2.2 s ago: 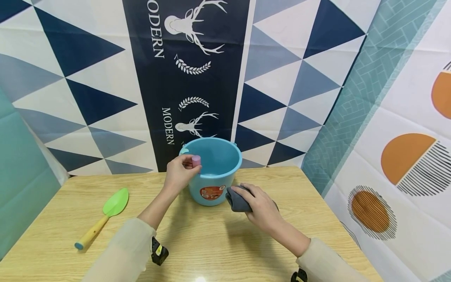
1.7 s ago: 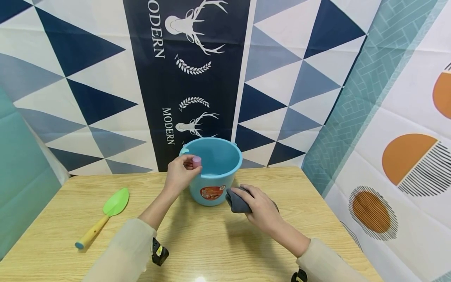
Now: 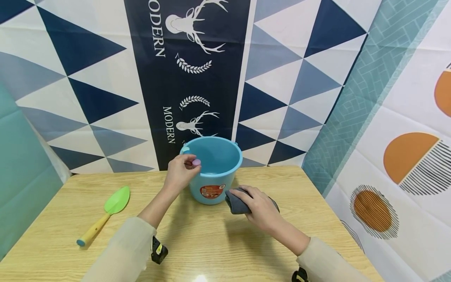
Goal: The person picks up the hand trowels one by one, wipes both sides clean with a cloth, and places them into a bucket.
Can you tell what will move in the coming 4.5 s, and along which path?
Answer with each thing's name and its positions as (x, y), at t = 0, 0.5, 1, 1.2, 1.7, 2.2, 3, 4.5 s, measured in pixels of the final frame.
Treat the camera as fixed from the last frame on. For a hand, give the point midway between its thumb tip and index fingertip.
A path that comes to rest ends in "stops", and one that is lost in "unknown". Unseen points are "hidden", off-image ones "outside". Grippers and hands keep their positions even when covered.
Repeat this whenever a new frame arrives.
left hand: (206, 162) (204, 163) (201, 162) (198, 163) (184, 169) (165, 177) (132, 199) (107, 220)

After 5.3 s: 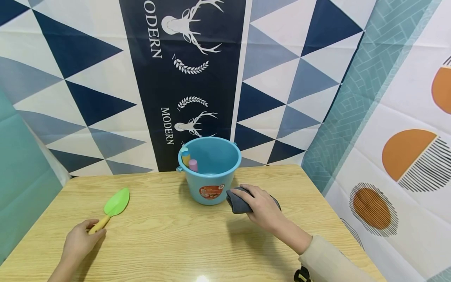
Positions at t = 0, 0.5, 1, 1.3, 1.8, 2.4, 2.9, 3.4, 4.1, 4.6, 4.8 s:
green trowel with yellow handle: (107, 216) (107, 216) (108, 215) (110, 214) (114, 211) (121, 208) (130, 207) (138, 208) (155, 213) (165, 217) (168, 217)
dark gray cloth: (243, 201) (241, 201) (242, 201) (243, 201) (242, 199) (238, 198) (235, 198) (234, 197) (232, 196) (227, 196) (224, 196)
left hand: (108, 224) (109, 223) (109, 222) (110, 222) (114, 218) (123, 217) (133, 217) (142, 219) (157, 223) (167, 226) (171, 227)
right hand: (244, 199) (244, 200) (244, 199) (244, 199) (243, 197) (239, 196) (237, 195) (236, 195) (232, 194) (227, 195) (223, 195)

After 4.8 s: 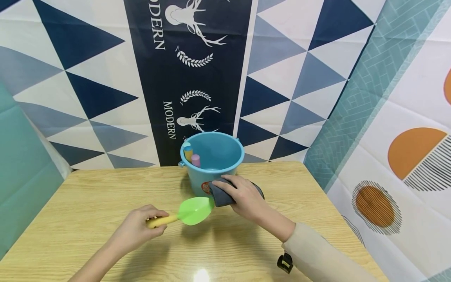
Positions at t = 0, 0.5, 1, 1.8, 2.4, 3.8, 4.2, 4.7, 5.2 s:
green trowel with yellow handle: (176, 217) (186, 218) (191, 218) (190, 217) (194, 214) (188, 209) (190, 208) stops
dark gray cloth: (227, 193) (218, 198) (215, 202) (225, 201) (222, 199) (225, 200) (222, 201) (237, 194) (224, 203)
left hand: (174, 223) (183, 223) (188, 222) (185, 222) (189, 219) (184, 214) (187, 213) (185, 213) (189, 212)
right hand: (227, 192) (217, 198) (210, 203) (220, 204) (216, 200) (216, 202) (213, 205) (227, 196) (213, 207)

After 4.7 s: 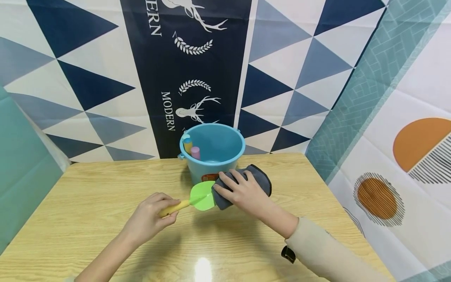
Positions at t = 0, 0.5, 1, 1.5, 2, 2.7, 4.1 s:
dark gray cloth: (238, 188) (225, 197) (236, 189) (229, 189) (228, 189) (225, 193) (241, 189)
right hand: (228, 190) (214, 201) (227, 192) (219, 191) (218, 192) (217, 195) (244, 165)

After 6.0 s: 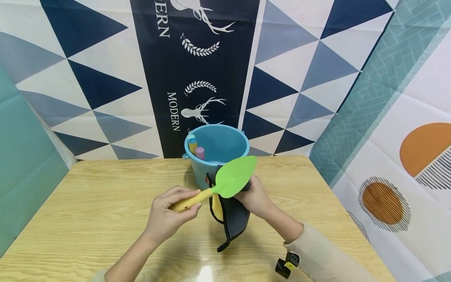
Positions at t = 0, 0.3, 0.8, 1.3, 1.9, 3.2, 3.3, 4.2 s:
green trowel with yellow handle: (212, 191) (205, 190) (210, 190) (205, 186) (203, 179) (201, 171) (201, 170) (209, 174)
dark gray cloth: (233, 205) (242, 192) (233, 200) (237, 193) (230, 195) (227, 190) (226, 193) (230, 188)
left hand: (206, 201) (200, 200) (205, 200) (200, 196) (200, 190) (199, 183) (198, 182) (205, 185)
right hand: (236, 183) (246, 165) (240, 172) (242, 167) (236, 169) (236, 170) (234, 173) (239, 161)

